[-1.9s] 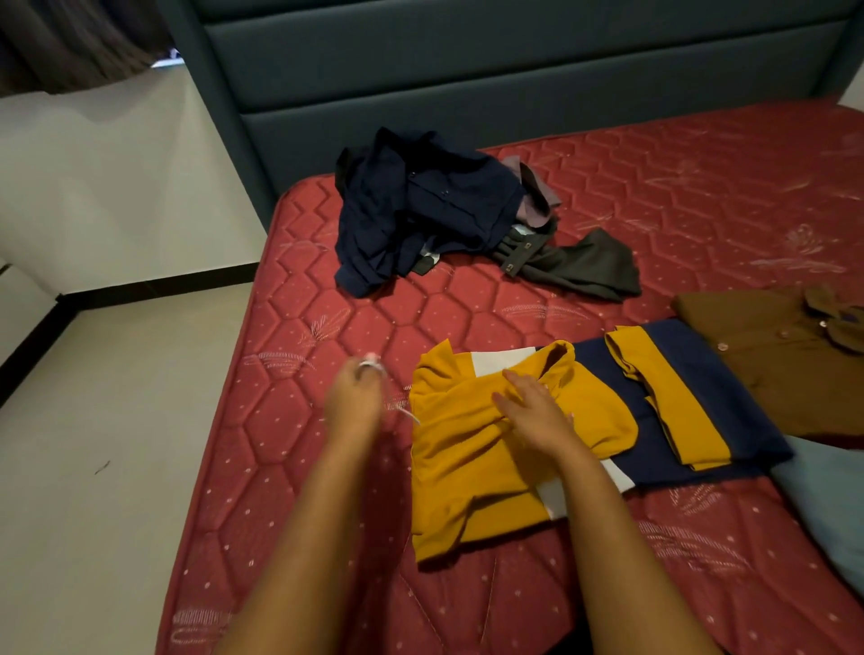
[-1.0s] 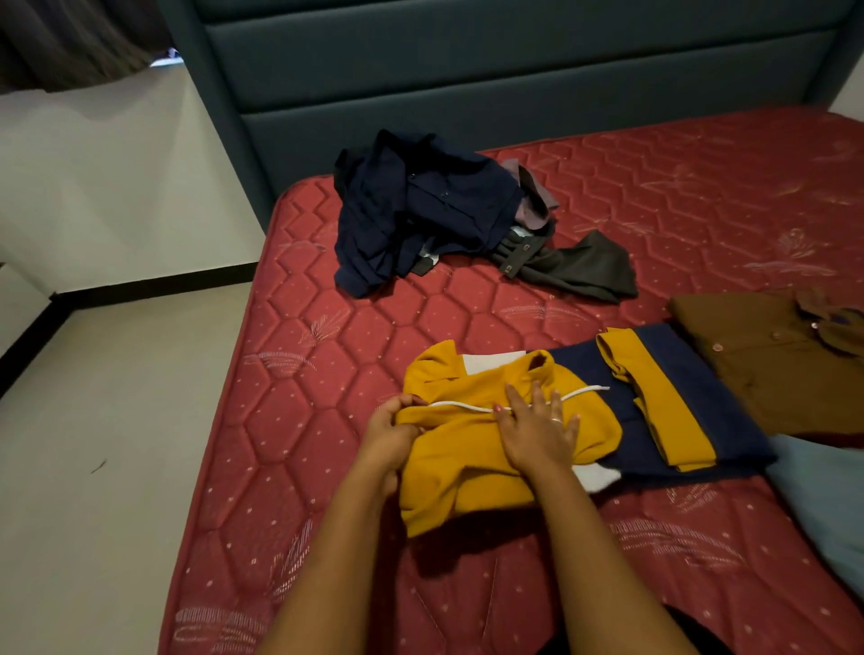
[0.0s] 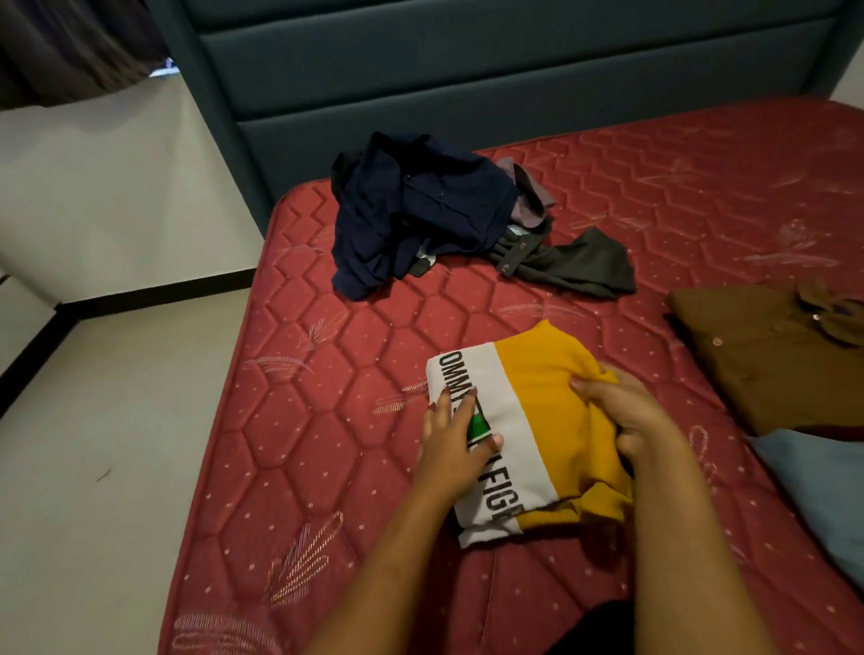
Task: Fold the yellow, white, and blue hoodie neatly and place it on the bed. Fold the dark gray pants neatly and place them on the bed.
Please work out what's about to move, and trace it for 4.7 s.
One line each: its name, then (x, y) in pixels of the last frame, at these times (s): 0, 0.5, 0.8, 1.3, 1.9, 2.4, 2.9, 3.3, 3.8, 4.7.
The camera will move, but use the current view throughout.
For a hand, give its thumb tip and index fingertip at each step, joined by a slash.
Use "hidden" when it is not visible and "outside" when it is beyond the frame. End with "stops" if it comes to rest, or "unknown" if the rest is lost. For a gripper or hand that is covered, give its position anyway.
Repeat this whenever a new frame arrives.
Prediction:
yellow, white and blue hoodie: (529, 432) (527, 434) (526, 441) (611, 429) outside outside outside outside hidden hidden
dark gray pants: (564, 262) (564, 262) (564, 262) (564, 262) (564, 262) (564, 262) (564, 262) (564, 262) (564, 262) (445, 311)
left hand: (500, 436)/(473, 387) (472, 412)/(452, 387) (470, 427)/(462, 430) (533, 405)/(526, 399) outside outside outside (523, 384)/(526, 357) (435, 319)/(433, 289) (433, 336)/(443, 345)
right hand: (566, 386)/(566, 371) (559, 391)/(585, 397) (556, 398)/(577, 405) (656, 363)/(663, 363) outside outside outside (597, 428)/(613, 357) (522, 300)/(515, 271) (460, 391)/(436, 406)

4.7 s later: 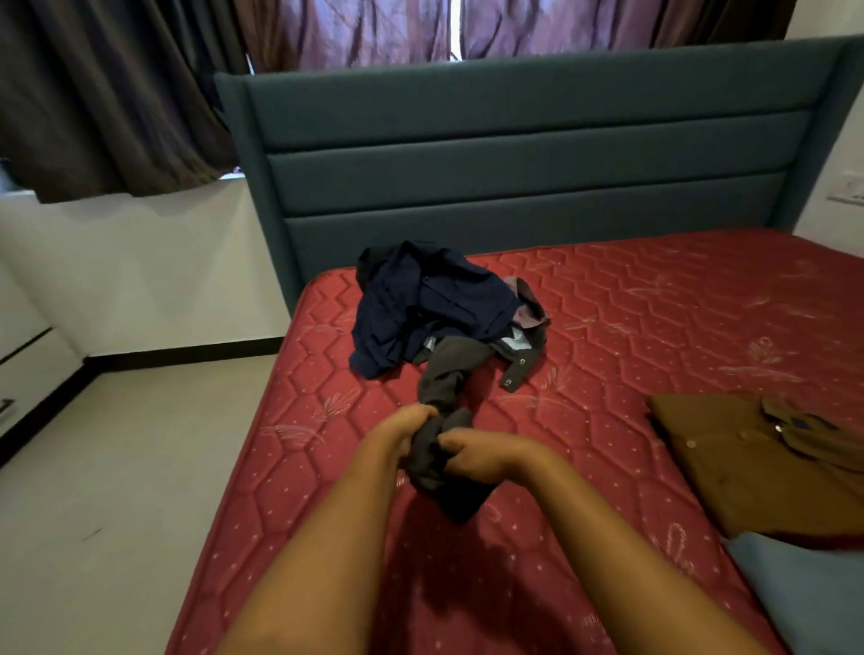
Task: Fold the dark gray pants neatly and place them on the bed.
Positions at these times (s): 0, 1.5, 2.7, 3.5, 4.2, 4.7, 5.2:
dark gray pants: (448, 398) (388, 625) (407, 650) outside (406, 628) (384, 645) (381, 653)
left hand: (437, 419)/(445, 428) (363, 524)/(372, 504) (306, 567)/(353, 549) (391, 507)/(408, 459) (354, 478)/(371, 470) (355, 505)/(375, 506) (365, 505)/(369, 524)
right hand: (457, 471)/(436, 482) (360, 468)/(362, 486) (422, 556)/(429, 545) (397, 543)/(387, 535) (441, 484)/(433, 484) (398, 509)/(393, 495) (396, 521)/(411, 503)

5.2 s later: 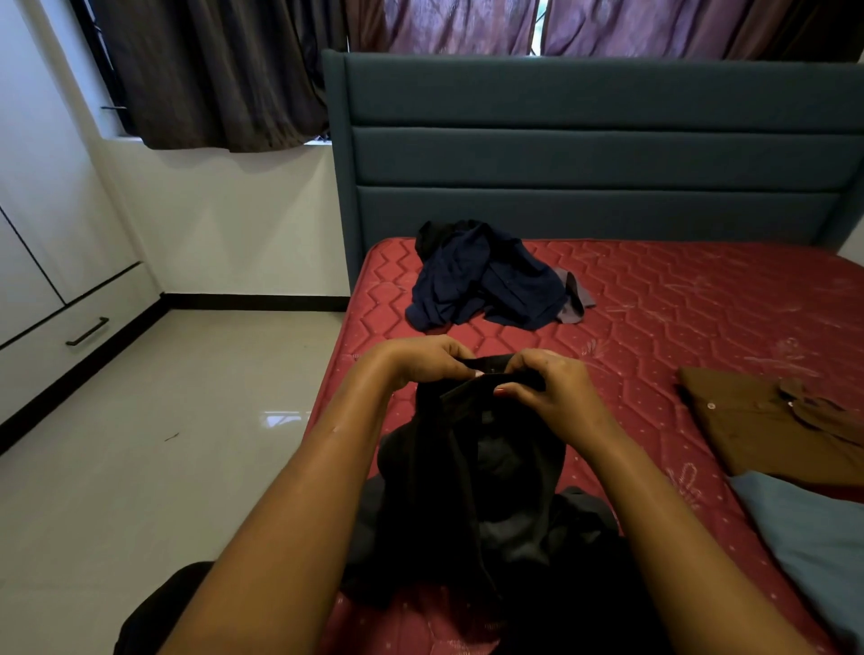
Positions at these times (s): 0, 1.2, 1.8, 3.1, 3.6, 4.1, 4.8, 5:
dark gray pants: (475, 479) (480, 491) (478, 491) (476, 481) (476, 493) (475, 490) (477, 499) (479, 499)
left hand: (477, 377)/(482, 387) (480, 375)/(488, 387) (481, 373)/(493, 380) (476, 369)/(488, 375) (480, 371)/(489, 381) (481, 367)/(470, 386) (488, 364)/(485, 341) (479, 367)/(482, 346)
right hand: (499, 388)/(511, 378) (510, 381)/(504, 373) (504, 385)/(515, 384) (509, 390)/(498, 379) (499, 377)/(484, 369) (502, 380)/(490, 374) (481, 387)/(472, 372) (474, 386)/(473, 371)

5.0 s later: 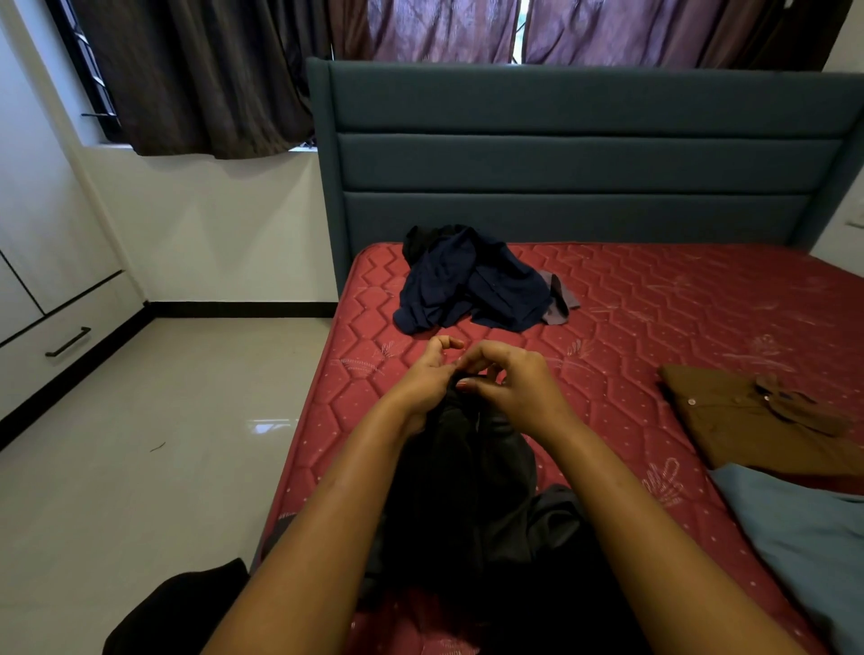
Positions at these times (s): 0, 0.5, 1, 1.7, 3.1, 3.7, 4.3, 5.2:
dark gray pants: (466, 497) (466, 501) (453, 506) (437, 521) (437, 516) (454, 509) (456, 519) (446, 520)
left hand: (464, 367)/(467, 347) (472, 367)/(479, 362) (466, 391)/(440, 407) (440, 479)/(433, 471) (452, 439)/(450, 435) (479, 421)/(458, 422) (459, 451)/(438, 432) (469, 490)/(451, 488)
right hand: (459, 386)/(458, 371) (471, 396)/(472, 384) (497, 366)/(502, 369) (470, 499)/(464, 496) (448, 421)/(446, 420) (470, 401)/(480, 405) (452, 437)/(466, 445) (470, 467)/(473, 472)

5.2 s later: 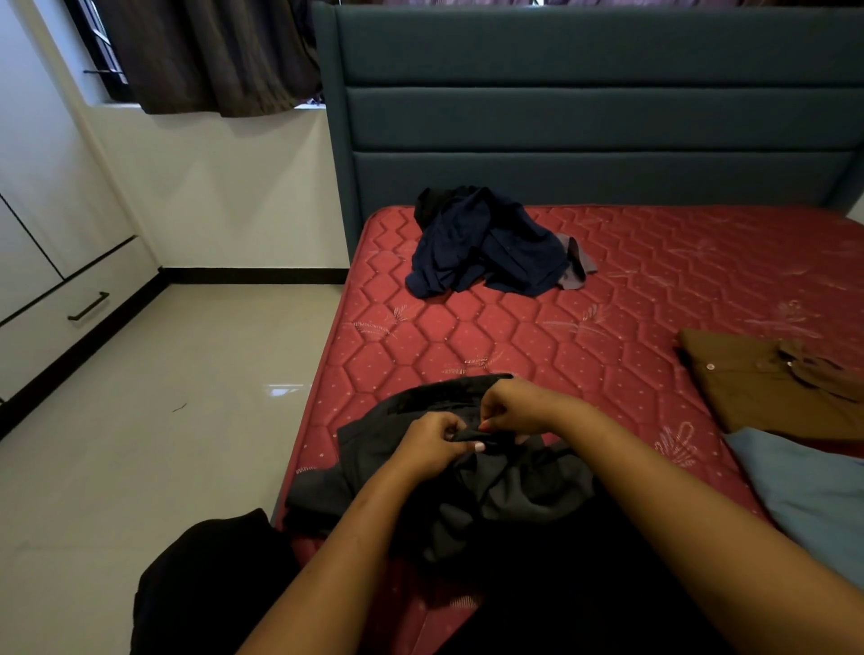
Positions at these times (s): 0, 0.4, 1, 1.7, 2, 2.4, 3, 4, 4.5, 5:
dark gray pants: (459, 475) (457, 477) (462, 482) (473, 482) (475, 484) (474, 478) (461, 488) (478, 478) (467, 468) (469, 464)
left hand: (482, 447)/(464, 445) (481, 427)/(458, 431) (478, 415)/(454, 417) (493, 401)/(460, 401) (507, 408)/(477, 401) (483, 425)/(460, 417) (471, 433)/(466, 429) (500, 403)/(480, 395) (473, 357)/(460, 365) (466, 350)/(479, 353)
right hand: (483, 425)/(486, 430) (481, 421)/(483, 427) (491, 378)/(485, 380) (485, 395)/(479, 407) (496, 408)/(505, 424) (517, 411)/(534, 388) (479, 419)/(486, 426) (524, 374)/(525, 374) (496, 369)/(492, 365) (498, 364)/(489, 344)

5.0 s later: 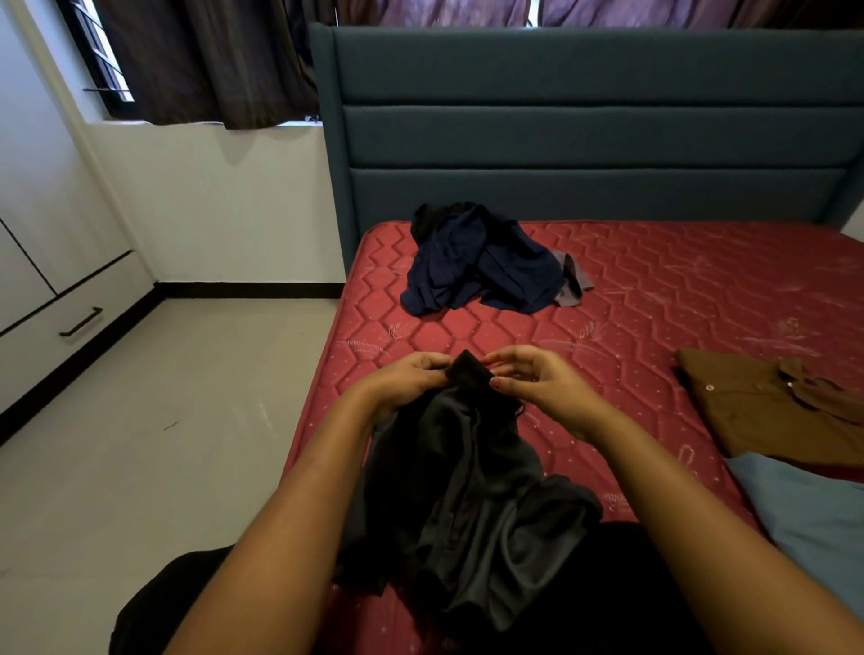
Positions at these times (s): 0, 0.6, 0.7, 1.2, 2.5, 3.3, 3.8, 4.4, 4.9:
dark gray pants: (462, 497) (466, 508) (466, 505) (463, 504) (458, 499) (464, 508) (459, 506) (465, 488) (476, 486)
left hand: (459, 376)/(472, 378) (460, 386)/(462, 396) (467, 386)/(468, 399) (463, 390)/(470, 393) (443, 395)/(450, 402) (462, 384)/(457, 399) (457, 379)/(470, 392) (454, 358)/(450, 362) (439, 369)/(415, 368)
right hand: (491, 391)/(481, 370) (484, 393)/(468, 384) (487, 392)/(471, 382) (482, 396)/(470, 381) (477, 396)/(468, 384) (472, 391)/(466, 385) (474, 395)/(461, 369) (481, 376)/(479, 385) (576, 438)/(584, 410)

